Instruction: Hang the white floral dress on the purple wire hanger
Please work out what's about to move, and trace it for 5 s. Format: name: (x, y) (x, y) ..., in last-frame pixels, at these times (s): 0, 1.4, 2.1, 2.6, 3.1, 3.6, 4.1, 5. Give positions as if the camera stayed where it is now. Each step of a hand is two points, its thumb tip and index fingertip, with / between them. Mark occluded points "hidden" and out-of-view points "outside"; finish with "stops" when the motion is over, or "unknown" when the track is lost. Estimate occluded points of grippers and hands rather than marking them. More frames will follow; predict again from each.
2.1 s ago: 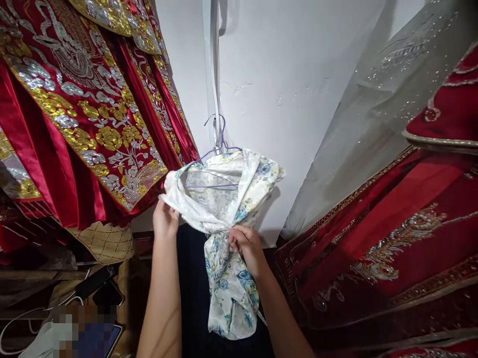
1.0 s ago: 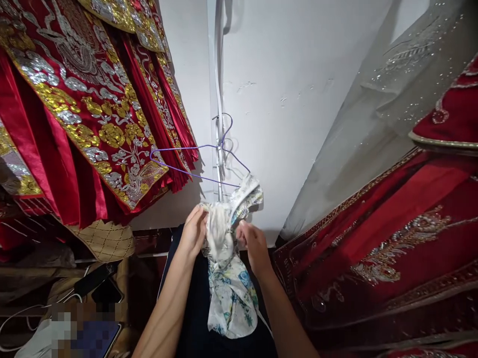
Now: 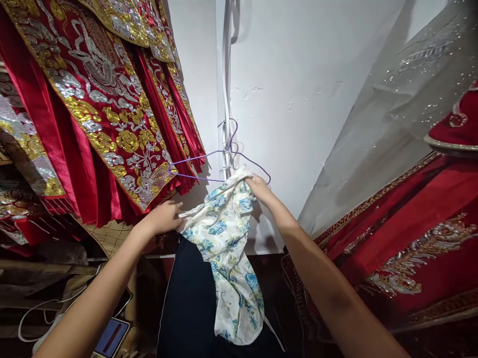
white floral dress: (227, 247) (233, 243) (246, 233) (236, 229) (257, 224) (204, 279) (221, 228) (220, 234)
purple wire hanger: (226, 163) (226, 163) (238, 156) (232, 156) (253, 138) (190, 210) (223, 147) (227, 163)
left hand: (188, 222)/(180, 221) (193, 168)/(199, 168) (194, 163)/(193, 162) (185, 172)/(188, 167) (208, 159)/(208, 157) (223, 195)/(229, 184) (186, 209)/(198, 202) (206, 245)/(202, 237)
right hand: (246, 178)/(243, 179) (270, 204)/(260, 201) (300, 166)/(294, 169) (284, 189)/(275, 189) (341, 170)/(325, 168) (242, 216)/(236, 183) (263, 162)/(269, 148) (234, 235)/(237, 248)

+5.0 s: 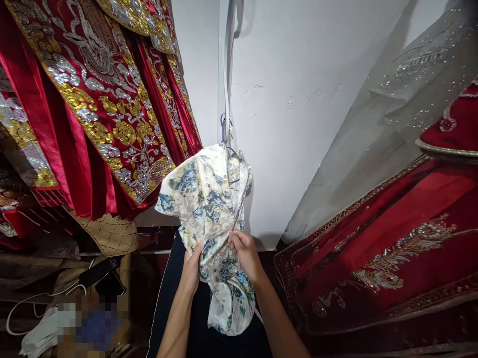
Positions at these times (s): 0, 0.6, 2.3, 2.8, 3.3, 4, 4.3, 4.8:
white floral dress: (216, 231) (225, 231) (230, 238) (230, 256) (232, 269) (223, 239) (219, 233) (237, 226)
purple wire hanger: (228, 159) (228, 159) (228, 159) (228, 159) (228, 159) (228, 159) (224, 163) (220, 151)
left hand: (201, 241)/(197, 234) (223, 235)/(225, 232) (184, 220)/(184, 224) (214, 227)/(217, 234) (229, 232)/(228, 246) (182, 196)/(180, 201) (182, 169)/(196, 159) (180, 155)/(175, 156)
right hand: (230, 232)/(231, 245) (221, 226)/(222, 238) (234, 227)/(233, 240) (240, 219)/(232, 224) (241, 226)/(237, 225) (245, 182)/(242, 181) (254, 182)/(256, 163) (282, 168)/(272, 172)

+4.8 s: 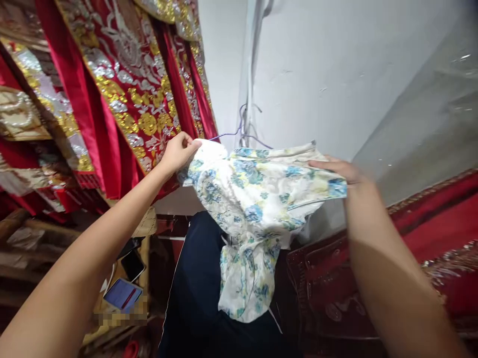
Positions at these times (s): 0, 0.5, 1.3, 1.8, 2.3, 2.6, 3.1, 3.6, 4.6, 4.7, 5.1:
white floral dress: (252, 219) (246, 219) (250, 215) (235, 245) (230, 227) (237, 221) (241, 230) (239, 233) (255, 228) (255, 230) (244, 232)
purple wire hanger: (240, 142) (239, 143) (236, 129) (193, 165) (263, 153) (256, 143) (252, 148) stops
left hand: (200, 145)/(194, 147) (203, 152)/(199, 154) (206, 147)/(207, 141) (207, 150)/(211, 147) unknown
right hand: (306, 162)/(294, 166) (302, 164)/(282, 169) (333, 108)/(293, 112) (249, 184)/(242, 169) (285, 181)/(297, 157) (284, 167)/(293, 148) (245, 231)/(243, 240) (246, 236)/(245, 252) (265, 158)/(258, 170) (264, 161)/(257, 173) (262, 221)/(259, 231)

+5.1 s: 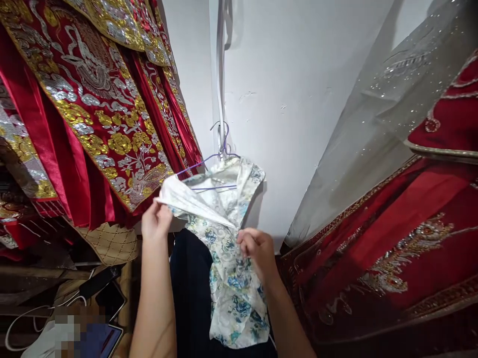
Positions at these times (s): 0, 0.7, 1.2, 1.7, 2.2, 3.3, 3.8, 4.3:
white floral dress: (228, 247) (234, 291) (233, 253) (229, 262) (228, 252) (227, 250) (236, 234) (234, 235)
purple wire hanger: (217, 169) (217, 169) (217, 169) (217, 169) (217, 169) (237, 173) (226, 157) (225, 155)
left hand: (161, 201)/(162, 196) (229, 241)/(229, 230) (218, 235)/(208, 244) (195, 238)/(174, 241) (174, 213)/(172, 211) (181, 174)/(184, 171) (182, 164)/(182, 165) (188, 172)/(181, 181)
right hand: (243, 232)/(241, 244) (239, 234)/(221, 235) (254, 182)/(251, 172) (257, 194)/(252, 183) (259, 195)/(253, 190) (258, 211)/(248, 202) (282, 175)/(280, 176) (285, 179)/(271, 182)

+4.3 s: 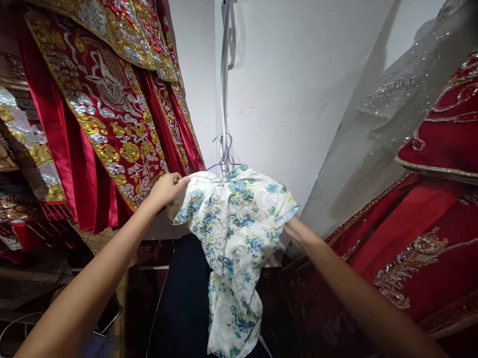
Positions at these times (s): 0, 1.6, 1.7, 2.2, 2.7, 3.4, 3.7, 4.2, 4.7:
white floral dress: (233, 244) (215, 235) (217, 237) (214, 253) (218, 255) (224, 249) (231, 246) (228, 246) (220, 248)
purple wire hanger: (226, 166) (217, 157) (222, 159) (220, 175) stops
right hand: (283, 190)/(270, 192) (248, 168)/(246, 150) (254, 173)/(253, 154) (222, 218)/(218, 199) (225, 252)/(232, 266) (217, 250)/(216, 270) (220, 179)/(220, 191) (222, 177)/(219, 193) (221, 232)/(219, 250)

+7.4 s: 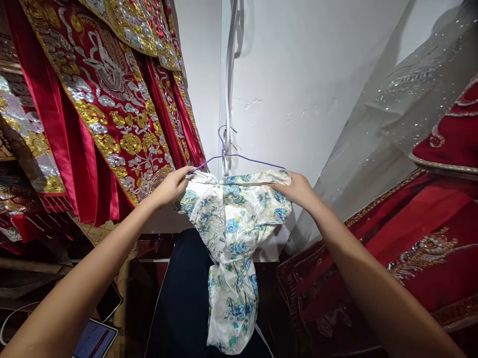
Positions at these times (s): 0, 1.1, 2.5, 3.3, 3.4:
white floral dress: (232, 247) (233, 239) (224, 232) (225, 238) (225, 239)
purple wire hanger: (230, 166) (223, 158) (250, 162) (231, 172) (231, 172)
left hand: (190, 179)/(197, 171) (193, 158)/(191, 153) (182, 194)/(202, 195) (218, 243)/(218, 236) (213, 242)/(204, 231)

